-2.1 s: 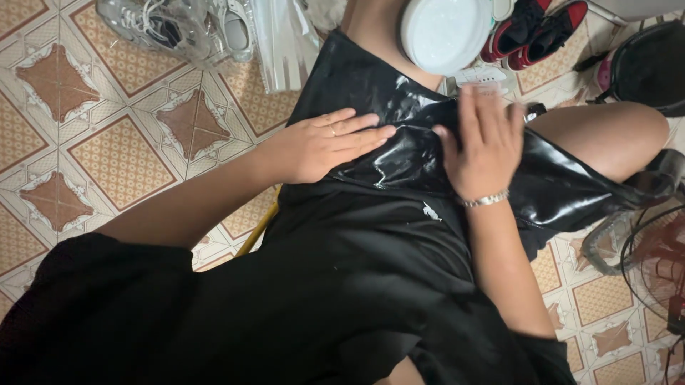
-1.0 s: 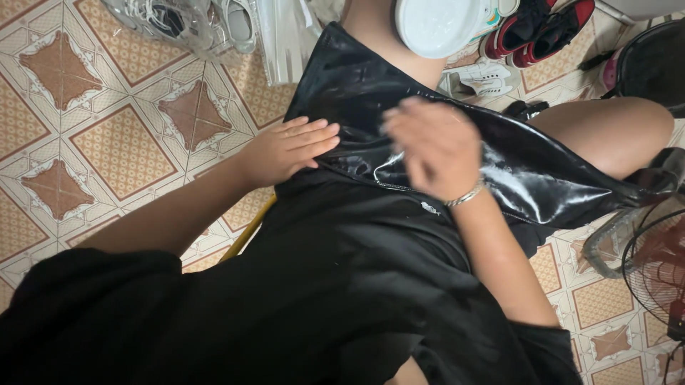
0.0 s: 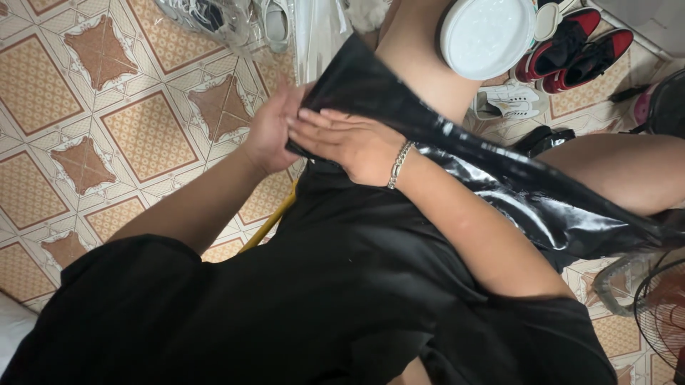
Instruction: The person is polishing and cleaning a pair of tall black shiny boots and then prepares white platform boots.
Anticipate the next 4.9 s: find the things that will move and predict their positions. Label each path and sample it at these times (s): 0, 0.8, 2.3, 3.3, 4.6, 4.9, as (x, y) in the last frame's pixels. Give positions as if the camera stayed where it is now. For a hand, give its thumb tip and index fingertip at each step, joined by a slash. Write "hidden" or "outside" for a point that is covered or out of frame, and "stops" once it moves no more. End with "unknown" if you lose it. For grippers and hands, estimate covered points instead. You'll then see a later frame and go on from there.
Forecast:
tall glossy black boot: (487, 171) (479, 172) (527, 204) (486, 203) (497, 213) (485, 205)
left hand: (280, 76)/(327, 85) (321, 100)/(323, 85) (378, 117)/(375, 81) (379, 88)/(363, 94) (383, 92)/(370, 98) (384, 91)/(366, 102)
right hand: (337, 159)/(294, 134) (317, 121)/(335, 53) (426, 189)/(430, 149) (491, 216)/(526, 189) (581, 241)/(624, 229) (611, 229)/(599, 206)

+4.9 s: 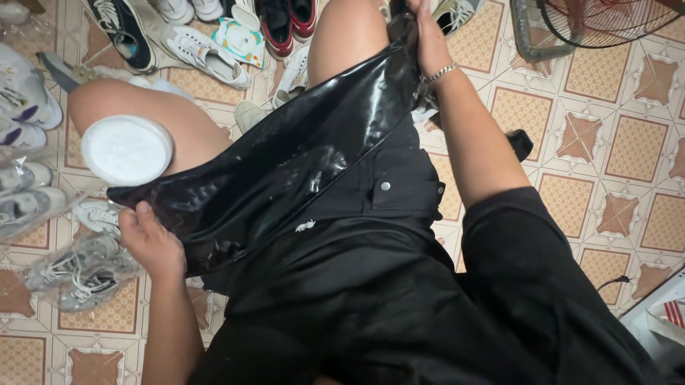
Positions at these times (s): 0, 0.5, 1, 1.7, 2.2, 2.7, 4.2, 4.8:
tall glossy black boot: (300, 155) (300, 153) (526, 197) (605, 183) (616, 181) (498, 236) stops
tall glossy black boot: (430, 112) (430, 112) (430, 112) (430, 112) (430, 112) (494, 70) (557, 184) (319, 236)
left hand: (142, 204)/(151, 219) (132, 227)/(149, 226) (259, 274)/(241, 250) (238, 222)/(235, 210) (342, 207)/(342, 193) (291, 203)/(299, 186) (394, 273)/(411, 194) (157, 284)/(155, 275)
right hand: (423, 6)/outside (450, 39)/(460, 19) (355, 241)/(324, 228) unknown

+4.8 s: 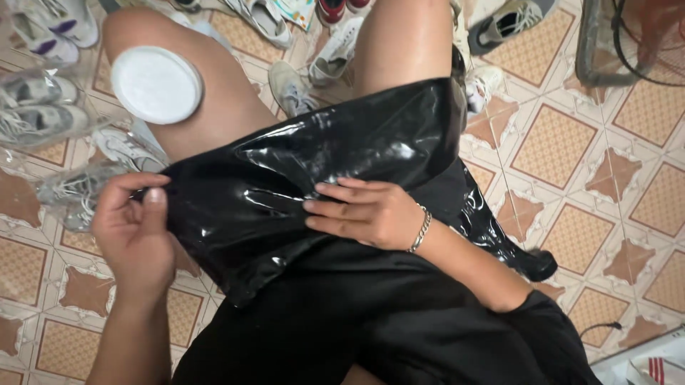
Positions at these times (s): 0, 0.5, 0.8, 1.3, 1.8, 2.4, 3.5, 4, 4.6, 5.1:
tall glossy black boot: (342, 166) (231, 164) (205, 156) (282, 138) (329, 143) (329, 144) (312, 153) (349, 144) (354, 144) (336, 160)
left hand: (165, 188)/(165, 179) (168, 171)/(171, 162) (172, 164)/(173, 159) (171, 161)/(171, 157) (176, 160)/(172, 153) (178, 163)/(174, 157) (180, 173)/(180, 164) (187, 163)/(185, 159) (186, 159)/(184, 153) (196, 159)/(196, 149)
right hand: (335, 226)/(313, 215) (381, 141)/(390, 95) (395, 179)/(383, 154) (408, 170)/(391, 155) (413, 154)/(409, 143) (408, 122)/(467, 70) (402, 134)/(456, 78) (504, 120)/(514, 108) (468, 149)/(468, 139) (406, 187)/(426, 144)

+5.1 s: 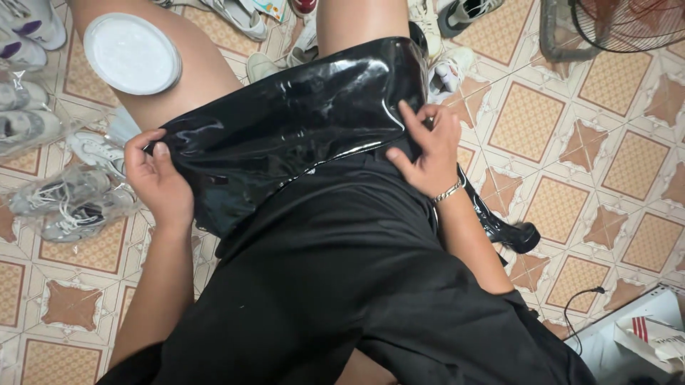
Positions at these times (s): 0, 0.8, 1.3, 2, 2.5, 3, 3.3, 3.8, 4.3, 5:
left hand: (162, 145)/(160, 134) (162, 135)/(160, 124) (160, 134)/(158, 124) (160, 133)/(157, 122) (158, 133)/(155, 122) (156, 132)/(154, 121) (160, 135)/(157, 124) (161, 139)/(158, 127) stops
right hand: (386, 152)/(402, 106) (413, 138)/(420, 99) (399, 162)/(406, 113) (397, 161)/(411, 104) (395, 129)/(417, 76) (394, 119)/(398, 69) (378, 122)/(384, 66) (385, 88)/(393, 36) (365, 105)/(365, 51) (363, 89)/(361, 49)

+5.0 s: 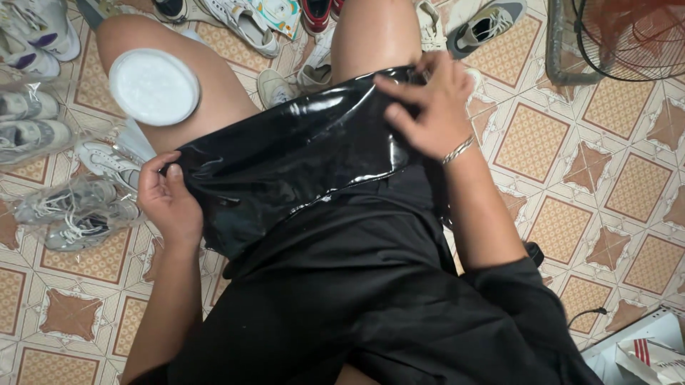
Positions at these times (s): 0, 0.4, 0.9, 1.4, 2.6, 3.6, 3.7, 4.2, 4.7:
tall glossy black boot: (310, 150) (312, 150) (308, 150) (309, 151) (307, 155) (313, 152) (305, 146) (311, 138) (313, 136)
left hand: (175, 165)/(173, 153) (174, 167)/(171, 156) (172, 170)/(171, 158) (172, 169)/(171, 158) (173, 169)/(175, 158) (173, 168)/(174, 157) (173, 169)/(174, 158) (166, 173)/(166, 162) (153, 162)/(142, 153)
right hand: (377, 125)/(376, 87) (380, 109)/(367, 86) (379, 118)/(362, 94) (374, 123)/(354, 98) (332, 130)/(309, 101) (354, 149)/(330, 126) (363, 129)/(344, 107) (464, 98)/(471, 67) (454, 111)/(452, 85)

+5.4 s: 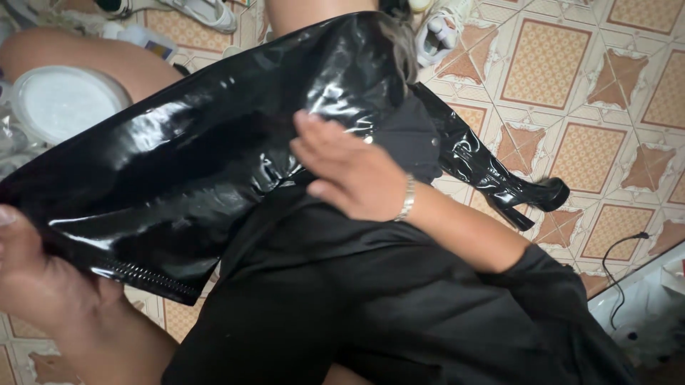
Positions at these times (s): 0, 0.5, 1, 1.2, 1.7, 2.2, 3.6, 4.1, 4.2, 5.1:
tall glossy black boot: (236, 139) (289, 117) outside outside (579, 120) (528, 133) hidden hidden hidden hidden
round white cream jar: (66, 105) (66, 105) (66, 105) (66, 105) (96, 139) (114, 147) (219, 76) (253, 101) (242, 59) (243, 25)
black jar lid: hidden hidden hidden hidden hidden hidden (172, 37) (223, 68) (215, 30) outside
left hand: (17, 220)/(52, 199) (34, 223)/(62, 178) (142, 243)/(77, 241) (185, 178)/(86, 183) (181, 166)/(86, 173) (184, 144)/(57, 175) (217, 71)/(140, 8) (256, 114)/(199, 16) (237, 57)/outside (219, 13)/outside
right hand: (314, 185)/(298, 131) (278, 238)/(225, 199) (493, 110)/(542, 59) (508, 107)/(562, 64) (515, 103)/(572, 70) (478, 61)/(495, 31) (187, 83)/outside (230, 101)/(192, 44) (212, 70)/(198, 5) (216, 23)/outside

